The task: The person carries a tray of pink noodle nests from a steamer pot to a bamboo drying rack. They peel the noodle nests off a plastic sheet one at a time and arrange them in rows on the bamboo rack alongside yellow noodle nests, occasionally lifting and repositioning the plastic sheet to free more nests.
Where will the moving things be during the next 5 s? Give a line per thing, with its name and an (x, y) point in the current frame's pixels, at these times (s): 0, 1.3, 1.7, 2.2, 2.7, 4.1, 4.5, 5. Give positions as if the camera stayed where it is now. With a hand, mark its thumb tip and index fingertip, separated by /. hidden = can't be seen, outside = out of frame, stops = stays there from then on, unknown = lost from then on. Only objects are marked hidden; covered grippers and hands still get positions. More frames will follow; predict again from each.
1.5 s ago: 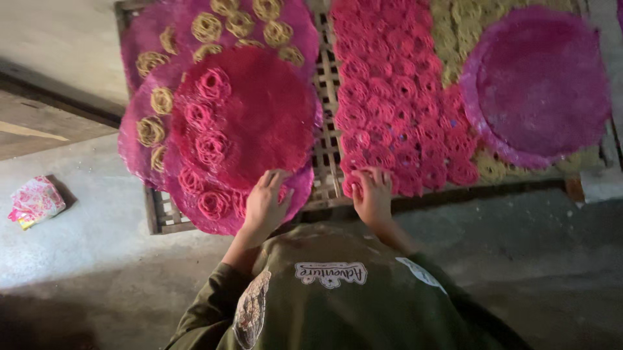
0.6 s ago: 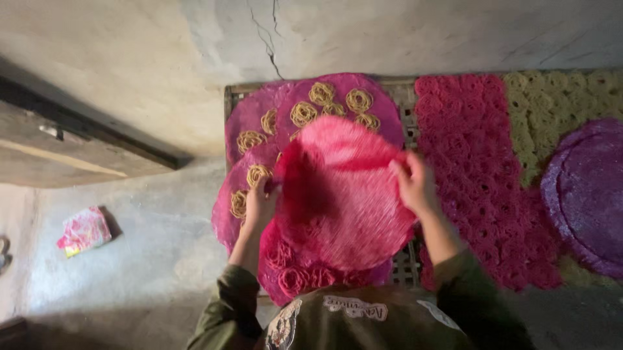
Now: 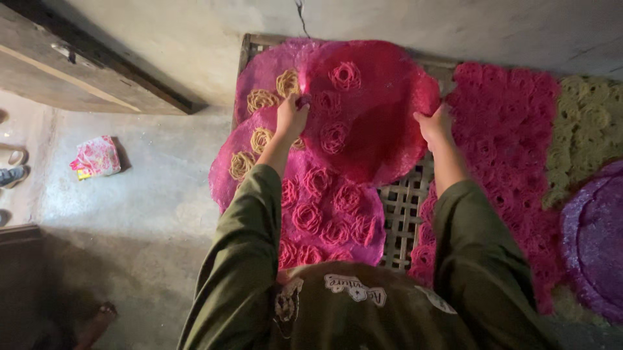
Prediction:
round red plastic sheet: (368, 112) (305, 171) stops
round magenta plastic sheet: (313, 60) (310, 176) stops
pink noodle nest: (345, 75) (294, 118) (409, 98) (443, 71) stops
pink noodle nest: (328, 102) (328, 102) (296, 116) (258, 132) (359, 126) (441, 92) stops
pink noodle nest: (334, 137) (334, 137) (334, 137) (334, 137) (334, 137) (367, 176) (447, 121) (436, 116)
left hand: (312, 99)/(304, 91) (311, 119)/(302, 108) (308, 126)/(293, 108) (267, 144)/(254, 134) (350, 141)/(343, 126) (326, 201)/(319, 181) (343, 215)/(335, 187) (338, 212)/(340, 189)
right hand: (410, 106)/(429, 95) (352, 147)/(351, 141) (420, 80)/(410, 83) (452, 60)/(463, 47) (368, 119)/(357, 122) (379, 165)/(371, 156) (442, 115)/(447, 101) (374, 143)/(382, 133)

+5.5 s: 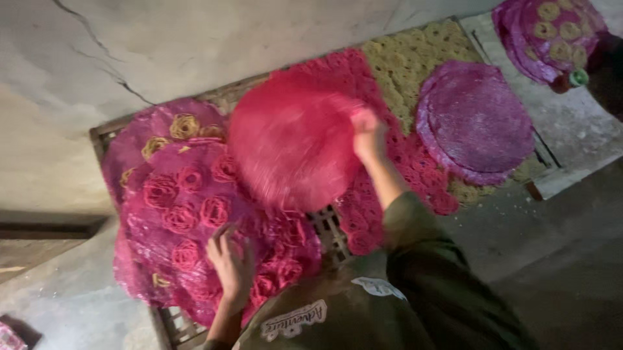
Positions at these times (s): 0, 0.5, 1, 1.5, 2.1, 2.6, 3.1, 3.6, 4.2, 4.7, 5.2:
round red plastic sheet: (297, 144) (493, 116) (474, 123) stops
pink noodle nest: (225, 168) (225, 168) (225, 168) (270, 166) (295, 128) (302, 129) stops
pink noodle nest: (190, 179) (190, 179) (190, 179) (190, 179) (192, 177) (294, 156) (308, 145) stops
pink noodle nest: hidden (254, 190) (254, 190) (254, 190) (254, 190) (254, 190) (253, 192) (310, 169) (316, 165) stops
pink noodle nest: (215, 211) (215, 211) (215, 211) (215, 211) (215, 211) (215, 211) (215, 211) (219, 210) (288, 211) (318, 185) (321, 183)
pink noodle nest: (180, 218) (180, 218) (180, 218) (180, 218) (180, 218) (180, 218) (180, 218) (180, 218) (180, 218) (182, 220) (204, 215)
left hand: (243, 238)/(234, 226) (246, 241)/(228, 231) (222, 170)/(200, 157) (267, 164)/(256, 155) (198, 175)/(183, 171) (255, 181)/(245, 166) (254, 183)/(248, 176) (232, 206)/(217, 197) (271, 217)/(264, 207) (182, 220)/(166, 217) (214, 211)/(200, 199)
right hand: (358, 117)/(356, 116) (539, 149)/(542, 142) (362, 160)/(362, 150) (267, 151)/(261, 155) (297, 123)/(288, 107) (290, 151)/(284, 143) (302, 149)/(301, 134) (308, 166)/(304, 151) (290, 200)/(281, 199) (317, 181)/(314, 165) (282, 211)/(276, 206)

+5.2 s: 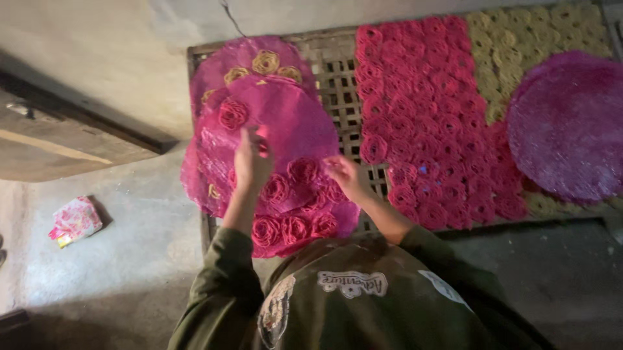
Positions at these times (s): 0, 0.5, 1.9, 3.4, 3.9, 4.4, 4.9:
pink noodle nest: (259, 144) (366, 173) (375, 174) hidden hidden hidden hidden
pink noodle nest: (304, 171) (303, 170) (380, 197) hidden hidden hidden hidden
pink noodle nest: (275, 188) (275, 188) (337, 214) hidden hidden hidden hidden
pink noodle nest: (235, 179) (235, 179) (235, 179) (295, 177) (344, 40) (350, 39) (350, 39)
pink noodle nest: (232, 115) (232, 115) (232, 115) (232, 115) (233, 119) (249, 103) (342, 73)
left hand: (268, 145)/(258, 131) (308, 175)/(295, 157) (325, 220)/(324, 212) (275, 179)/(266, 169) (239, 135)/(221, 136) (259, 110)/(257, 109) (275, 130)/(271, 122)
right hand: (329, 164)/(325, 159) (368, 172)/(371, 159) (354, 212)/(341, 209) (297, 164)/(292, 165) (340, 33)/(342, 21) (317, 54)/(315, 57) (345, 68)/(339, 62)

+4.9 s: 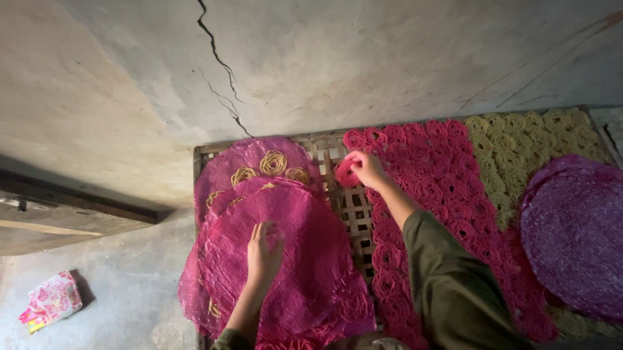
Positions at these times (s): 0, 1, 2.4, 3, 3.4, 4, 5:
round magenta plastic sheet: (277, 258) (277, 258) (288, 258) (548, 218) (577, 236) stops
round magenta plastic sheet: (331, 321) (331, 321) (331, 321) (331, 321) (331, 321) (300, 329) (331, 336)
left hand: (281, 233)/(276, 225) (222, 274)/(217, 267) (231, 287)/(209, 271) (242, 315)/(221, 309) (224, 275)/(201, 271) (243, 340)/(225, 318) (274, 338)/(275, 323)
right hand: (350, 164)/(344, 158) (348, 142)/(346, 138) (315, 204)/(323, 197) (606, 272)/(614, 276) (417, 249)/(418, 239) (352, 268)/(360, 256) (376, 304)/(377, 288)

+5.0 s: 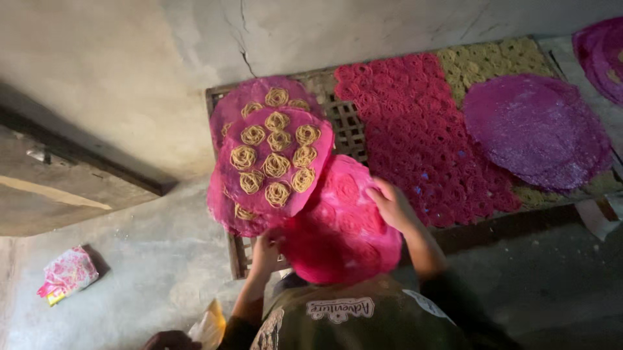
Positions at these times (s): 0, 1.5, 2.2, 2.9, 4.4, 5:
round magenta plastic sheet: (336, 222) (273, 171) stops
pink noodle nest: hidden (310, 155) (353, 127) (348, 110) stops
pink noodle nest: hidden (288, 135) (288, 135) (285, 144) (353, 126) (353, 126)
pink noodle nest: hidden (254, 136) (254, 136) (254, 136) (357, 142) (358, 143)
left hand: (289, 233)/(288, 223) (219, 162)/(214, 158) (283, 148)/(276, 131) (295, 147)/(288, 141) (275, 170)/(268, 152) (274, 168)/(265, 153)
right hand: (370, 188)/(370, 180) (325, 162)/(337, 146) (348, 118)/(346, 112) (327, 123)/(328, 123) (356, 139)/(359, 127) (305, 189)/(308, 180)

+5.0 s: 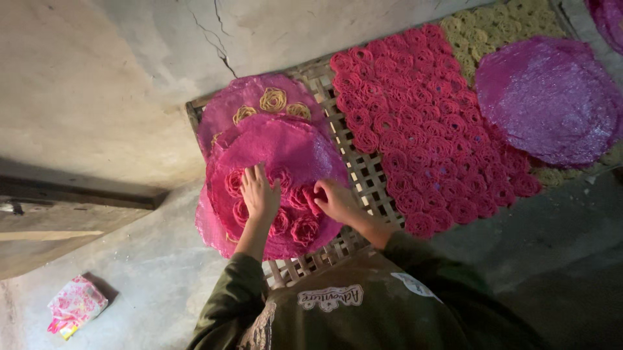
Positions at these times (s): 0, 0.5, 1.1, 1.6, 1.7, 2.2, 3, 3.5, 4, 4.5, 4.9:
pink noodle nest: (314, 199) (372, 176) (371, 158) (372, 160) (372, 160) (372, 160) (372, 160) (372, 160) hidden hidden hidden
pink noodle nest: (299, 196) (299, 196) (304, 196) (333, 201) (340, 207) (379, 176) (378, 176) (378, 176) hidden hidden hidden
pink noodle nest: (278, 180) (278, 180) (278, 180) (278, 180) (278, 180) (278, 180) (384, 201) (384, 196) stops
pink noodle nest: (304, 229) (304, 229) (304, 229) (304, 229) (304, 229) (304, 229) (304, 228) (357, 235) (385, 208) stops
pink noodle nest: (278, 223) (278, 223) (278, 223) (278, 223) (278, 223) (278, 223) (278, 223) (278, 223) (275, 213) (353, 242) (394, 225)
left hand: (277, 180)/(264, 164) (308, 195)/(305, 178) (298, 198)/(294, 184) (326, 204)/(323, 191) (335, 201)/(335, 188) (275, 179)/(265, 168) (302, 226)/(302, 213) (319, 233)/(318, 217) (277, 209)/(270, 198) (334, 248)/(333, 231) (279, 226)/(276, 215)
right hand: (315, 199)/(317, 188) (362, 169)/(363, 162) (370, 153)/(374, 145) (347, 188)/(340, 189) (347, 191)/(337, 193) (376, 177)/(386, 158) (380, 200)/(388, 183) (359, 232)/(351, 223) (385, 212)/(394, 194) (357, 236)/(350, 229) (391, 225)/(398, 208)

